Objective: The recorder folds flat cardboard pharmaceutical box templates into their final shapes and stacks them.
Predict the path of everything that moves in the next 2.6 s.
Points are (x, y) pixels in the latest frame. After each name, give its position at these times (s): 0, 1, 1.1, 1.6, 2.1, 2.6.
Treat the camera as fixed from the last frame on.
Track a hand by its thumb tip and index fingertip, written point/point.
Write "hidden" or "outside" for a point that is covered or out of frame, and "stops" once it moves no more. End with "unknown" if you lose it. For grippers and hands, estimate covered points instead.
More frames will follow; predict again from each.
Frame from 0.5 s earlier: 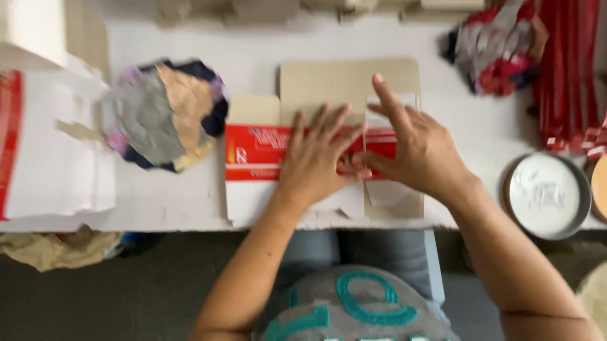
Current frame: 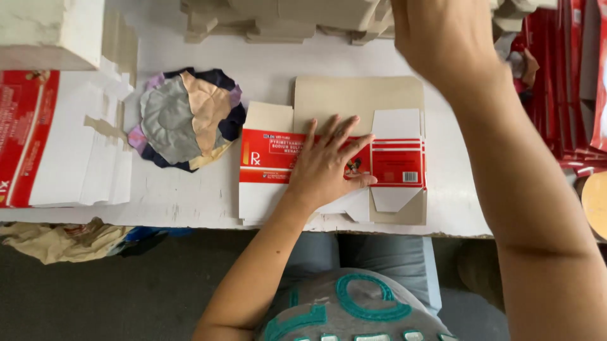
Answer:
red and white cardboard box template: (337, 154) (344, 150) (343, 150) (353, 156) (330, 156) (330, 157)
left hand: (375, 187)/(370, 136) (282, 139)/(279, 125) (291, 143)/(282, 134) (310, 154)/(308, 133) (351, 146)/(344, 143) (350, 143)/(341, 143)

